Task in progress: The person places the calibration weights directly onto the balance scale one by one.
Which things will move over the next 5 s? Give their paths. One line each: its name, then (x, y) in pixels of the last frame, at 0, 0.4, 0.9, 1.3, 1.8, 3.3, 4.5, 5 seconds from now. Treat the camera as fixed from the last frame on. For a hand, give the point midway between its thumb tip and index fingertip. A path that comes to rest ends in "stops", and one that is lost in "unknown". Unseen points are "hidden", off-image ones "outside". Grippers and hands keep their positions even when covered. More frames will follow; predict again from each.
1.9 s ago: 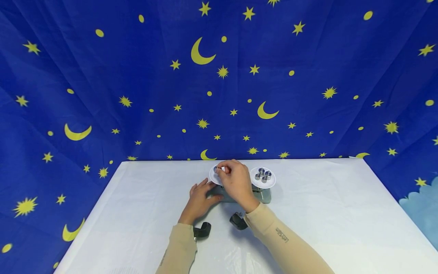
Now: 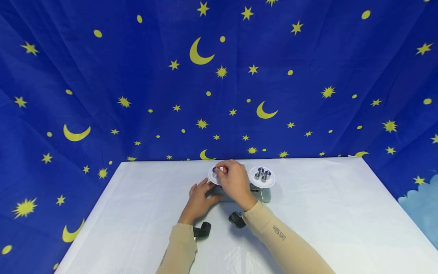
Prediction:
right hand: (215, 169) (215, 168) (214, 169) (215, 171) (219, 176) (228, 196) (231, 211) (231, 215)

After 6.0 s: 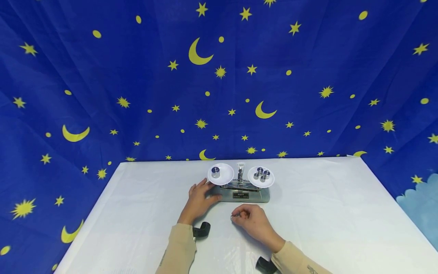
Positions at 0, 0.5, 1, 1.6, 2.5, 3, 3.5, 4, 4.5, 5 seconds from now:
medium steel calibration weight: (233, 218) (232, 218) (232, 218) (232, 218) (232, 217) (232, 216) (231, 214) (231, 212) (229, 209) (228, 204)
right hand: (230, 218) (230, 218) (230, 218) (230, 219) (231, 218) (231, 216) (231, 214) (230, 212) (228, 208) (227, 204)

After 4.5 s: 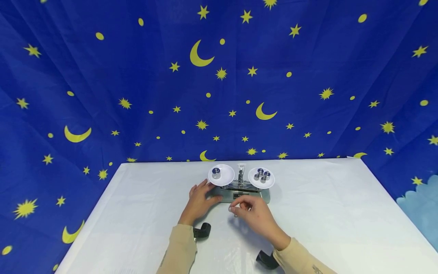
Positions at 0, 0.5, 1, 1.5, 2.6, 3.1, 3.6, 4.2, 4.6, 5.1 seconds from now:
medium steel calibration weight: (230, 209) (228, 204) (227, 200) (225, 195) (221, 185) (220, 181) stops
right hand: (229, 209) (228, 204) (227, 200) (225, 196) (220, 185) (219, 182) (218, 181) stops

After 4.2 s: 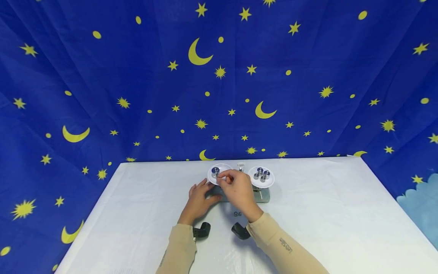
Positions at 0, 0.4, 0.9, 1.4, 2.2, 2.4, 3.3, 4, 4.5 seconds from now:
right hand: (217, 179) (216, 179) (216, 178) (219, 177) (224, 186) (225, 189) (230, 201) (234, 206) (234, 209)

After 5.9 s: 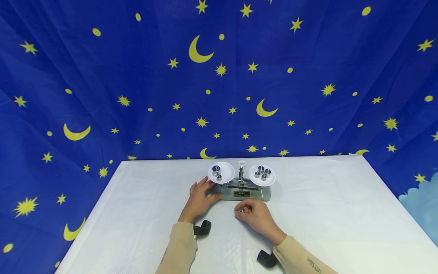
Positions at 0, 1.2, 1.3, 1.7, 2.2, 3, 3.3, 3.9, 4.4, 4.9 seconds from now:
small steel calibration weight: (236, 212) (236, 211) (236, 211) (235, 210) (234, 209) (234, 204) (234, 201) (232, 195) (229, 188) (227, 181)
right hand: (234, 213) (234, 213) (234, 212) (233, 212) (233, 211) (232, 207) (232, 204) (230, 197) (228, 189) (226, 184)

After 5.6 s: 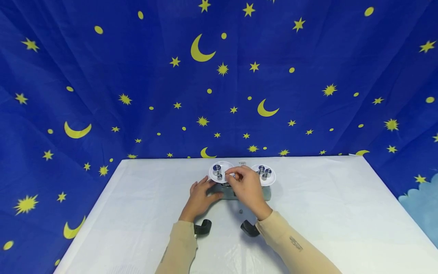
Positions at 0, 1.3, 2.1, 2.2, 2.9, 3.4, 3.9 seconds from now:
right hand: (225, 176) (222, 169) stops

